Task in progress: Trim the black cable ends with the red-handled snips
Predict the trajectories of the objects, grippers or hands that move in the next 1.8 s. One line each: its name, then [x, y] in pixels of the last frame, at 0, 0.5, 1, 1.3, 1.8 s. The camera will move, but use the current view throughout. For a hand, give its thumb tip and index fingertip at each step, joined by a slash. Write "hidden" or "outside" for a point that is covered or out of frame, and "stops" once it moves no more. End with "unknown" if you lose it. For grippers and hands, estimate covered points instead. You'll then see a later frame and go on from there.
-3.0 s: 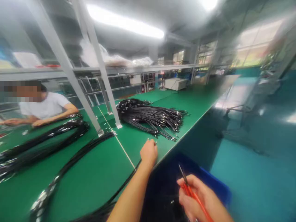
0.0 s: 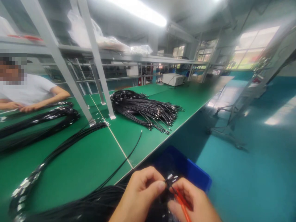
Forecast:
red-handled snips: [180, 199] [179, 198] [178, 197] [177, 197] [183, 193]
left hand: [166, 184]/[163, 192] [163, 178]/[162, 188] [166, 181]/[164, 190] [166, 180]/[165, 189] [164, 178]/[163, 188]

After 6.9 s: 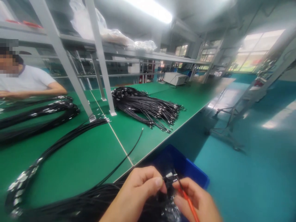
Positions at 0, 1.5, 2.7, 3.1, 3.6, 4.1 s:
red-handled snips: hidden [178, 200] [170, 202] [181, 186] [179, 191] [208, 172]
left hand: [161, 181]/[164, 195] [162, 180]/[166, 192] [158, 176]/[156, 186] [164, 183]/[158, 192] [163, 183]/[162, 194] [157, 180]/[155, 193]

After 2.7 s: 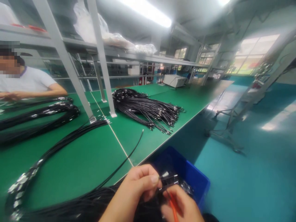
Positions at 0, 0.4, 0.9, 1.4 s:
red-handled snips: [172, 204] [183, 187] [180, 193] [209, 172]
black cable with metal tip: [160, 178] [167, 186] [168, 184] [160, 181]
left hand: [160, 177]/[158, 187] [166, 185]/[160, 194] [165, 184]/[164, 196] [159, 182]/[157, 195]
right hand: [163, 201]/[164, 192] [170, 184]/[171, 175] [177, 184]/[172, 183] [194, 161]/[195, 158]

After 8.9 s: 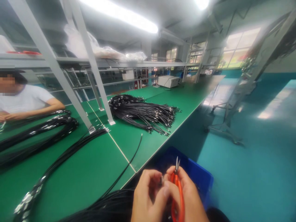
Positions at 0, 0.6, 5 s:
left hand: [166, 183]/[164, 183] [163, 173]/[161, 178] [165, 181]/[165, 188]
right hand: [161, 178]/[167, 174] [167, 175]/[167, 170] unknown

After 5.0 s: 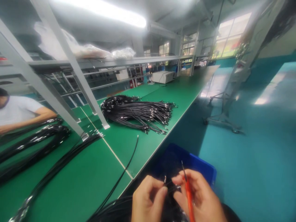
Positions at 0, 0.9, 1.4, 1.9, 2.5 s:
red-handled snips: hidden [191, 189] [206, 174] [189, 176] [196, 189]
black cable with metal tip: [125, 170] [125, 170] [123, 182] [169, 168] [175, 195]
left hand: [164, 185]/[165, 194] [163, 185]/[166, 196] [141, 144]/[141, 144] [168, 171]/[169, 174] [175, 202]/[170, 211]

